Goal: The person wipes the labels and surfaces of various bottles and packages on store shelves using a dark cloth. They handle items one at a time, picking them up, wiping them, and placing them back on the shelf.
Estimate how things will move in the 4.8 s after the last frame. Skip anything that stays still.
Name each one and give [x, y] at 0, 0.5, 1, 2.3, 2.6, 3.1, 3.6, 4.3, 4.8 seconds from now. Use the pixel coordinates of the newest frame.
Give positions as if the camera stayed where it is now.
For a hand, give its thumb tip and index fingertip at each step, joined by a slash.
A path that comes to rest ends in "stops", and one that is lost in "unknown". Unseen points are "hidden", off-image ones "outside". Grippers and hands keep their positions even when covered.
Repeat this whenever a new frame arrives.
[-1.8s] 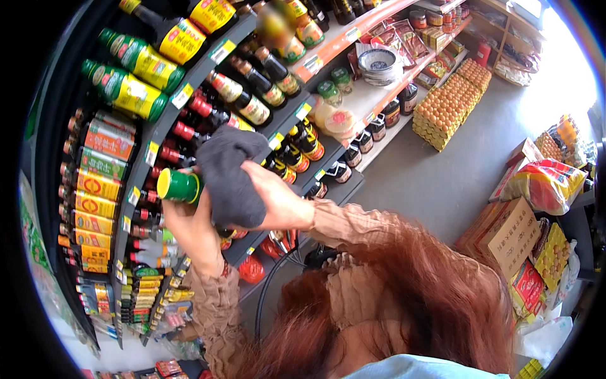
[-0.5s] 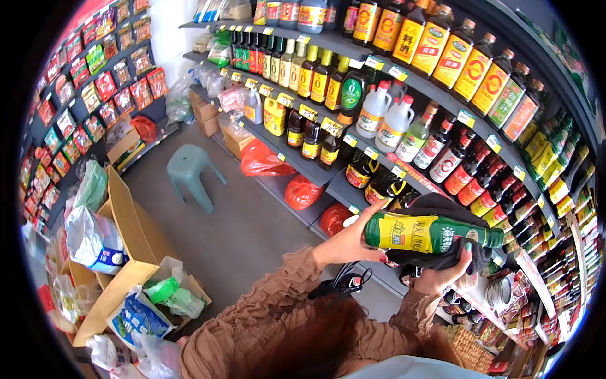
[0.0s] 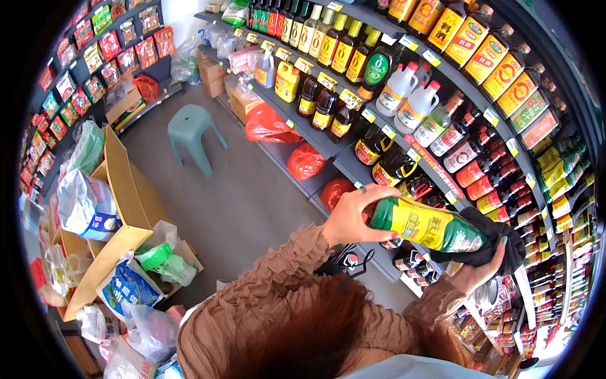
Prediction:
dark cleaning cloth: [492, 242] [491, 243] [493, 232] [421, 226] [419, 224] [455, 251] [481, 294] [477, 302] [476, 290]
green bottle with yellow label: [426, 227] [433, 226] [437, 214] [413, 185] [384, 196] [434, 214] [569, 150] [544, 136] [551, 142]
left hand: [392, 234]/[397, 195] [396, 232]/[399, 196] [388, 223]/[381, 186] [415, 210]/[416, 180] [382, 185]/[388, 181] [433, 241]/[442, 194] [568, 176]/[574, 148] [558, 143]/[546, 114] [559, 147]/[555, 119]
right hand: [504, 242]/[502, 229] [508, 239]/[506, 227] [490, 220]/[492, 212] [394, 227]/[422, 208] [403, 241]/[418, 221] [433, 251]/[448, 244] [480, 296]/[488, 295] [481, 303]/[483, 301] [479, 291]/[481, 286]

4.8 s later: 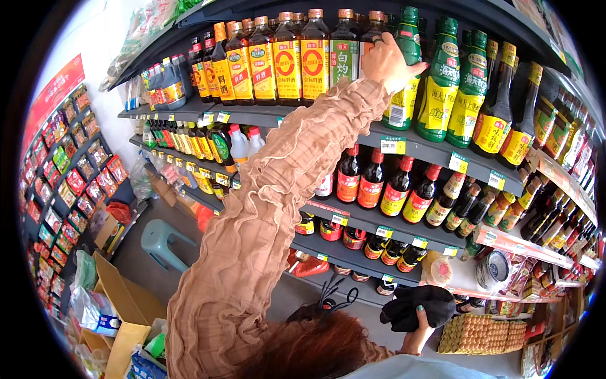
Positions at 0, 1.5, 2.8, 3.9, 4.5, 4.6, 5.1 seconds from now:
dark cleaning cloth: [419, 307] [272, 245] [167, 156] [161, 169] [173, 175] [188, 185] [209, 245]
dark jug with yellow cap: [172, 86] [187, 89] [146, 153] [149, 172] [146, 172] [138, 152] [171, 83]
left hand: [422, 69]/[386, 44] [187, 69]/[183, 74] [145, 155]/[153, 152] [150, 178]/[155, 171] [147, 171]/[152, 165] [136, 148]/[141, 144] [168, 64]/[169, 70]
right hand: [420, 309]/[428, 299] [271, 250]/[288, 240] [158, 172]/[168, 160] [152, 184]/[155, 175] [172, 174]/[179, 169] [188, 188]/[199, 182] [211, 244]/[224, 243]

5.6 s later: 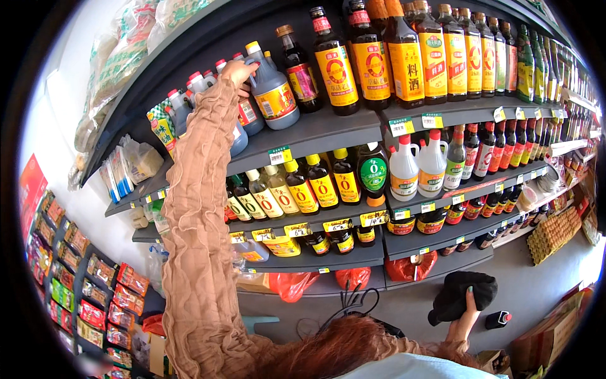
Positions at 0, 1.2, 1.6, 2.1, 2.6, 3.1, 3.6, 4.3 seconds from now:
dark cleaning cloth: [462, 295] [437, 237] [367, 207] [361, 226] [397, 226] [390, 217] [414, 218] [368, 254]
soy sauce bottle with red neck and orange label: [335, 68] [328, 183] [341, 244] [339, 258] [344, 258] [344, 266] [349, 255] [350, 220]
left hand: [260, 63]/[251, 73] [344, 201]/[335, 175] [348, 259]/[327, 231] [344, 275]/[326, 244] [335, 291]/[316, 246] [302, 281]/[330, 271] [293, 274]/[325, 266] [322, 290]/[310, 261]
right hand: [470, 290]/[472, 282] [439, 258]/[439, 234] [352, 217]/[361, 199] [369, 228]/[368, 206] [375, 235]/[387, 222] [386, 233]/[385, 209] [437, 198]/[425, 187] [332, 272]/[338, 247]

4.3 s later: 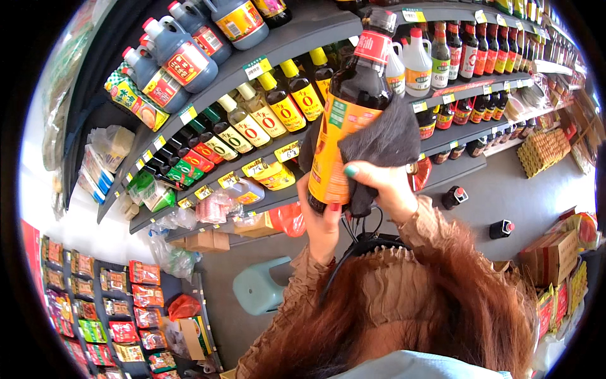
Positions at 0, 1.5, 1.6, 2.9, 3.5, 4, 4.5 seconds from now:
dark cleaning cloth: [383, 142] [395, 138] [403, 136] [470, 151] hidden hidden hidden
soy sauce bottle with red neck and orange label: [348, 118] [247, 79] [238, 53] outside stops
left hand: [338, 199]/[315, 171] [196, 79]/[192, 74] [184, 40]/[186, 35] outside [374, 46]/outside [368, 69]/outside [322, 88]/outside
right hand: [348, 169]/[346, 142] [391, 145]/[402, 123] [402, 143]/[411, 123] [473, 151]/[475, 141] [462, 139]/[463, 130] [457, 142]/[458, 133] [461, 129]/[461, 121]

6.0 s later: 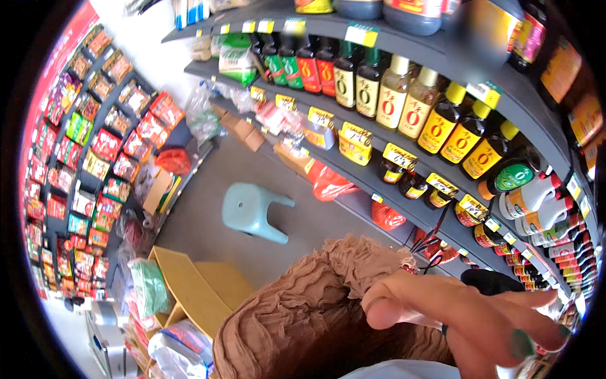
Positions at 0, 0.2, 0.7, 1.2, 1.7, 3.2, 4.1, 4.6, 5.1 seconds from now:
dark cleaning cloth: hidden [492, 290] [487, 316] [490, 320] [486, 321] [498, 235] [427, 236] [391, 253] [391, 257]
soy sauce bottle with gold cap and pink-yellow label: [530, 36] [530, 36] [530, 36] [530, 36] [530, 36] [504, 178] [320, 213] [333, 234] [353, 219]
left hand: [407, 342]/[503, 343] [456, 350]/[522, 345] [518, 346]/[534, 356] outside unknown

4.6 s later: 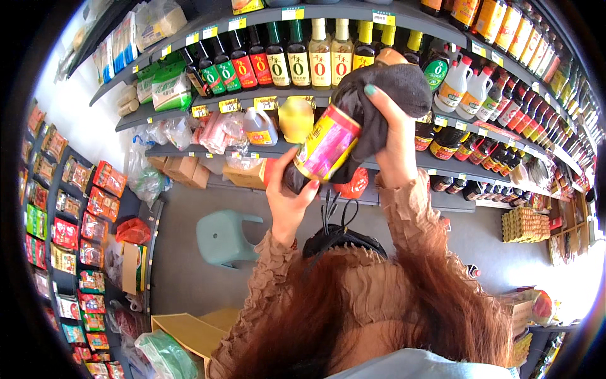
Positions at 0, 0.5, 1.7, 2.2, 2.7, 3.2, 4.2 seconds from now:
dark cleaning cloth: [383, 104] [385, 99] [439, 156] [498, 165] [497, 196] [494, 188] [489, 178]
soy sauce bottle with gold cap and pink-yellow label: [333, 140] [343, 122] [399, 130] [447, 13] outside stops
left hand: [308, 175]/[298, 149] [301, 175]/[322, 160] [409, 144]/[397, 104] [476, 12]/outside outside outside outside
right hand: [376, 89]/[378, 74] [376, 104]/[367, 88] [417, 161]/[431, 144] [491, 164]/[496, 160] [496, 195]/[499, 192] [496, 188]/[497, 183] [489, 180]/[490, 174]

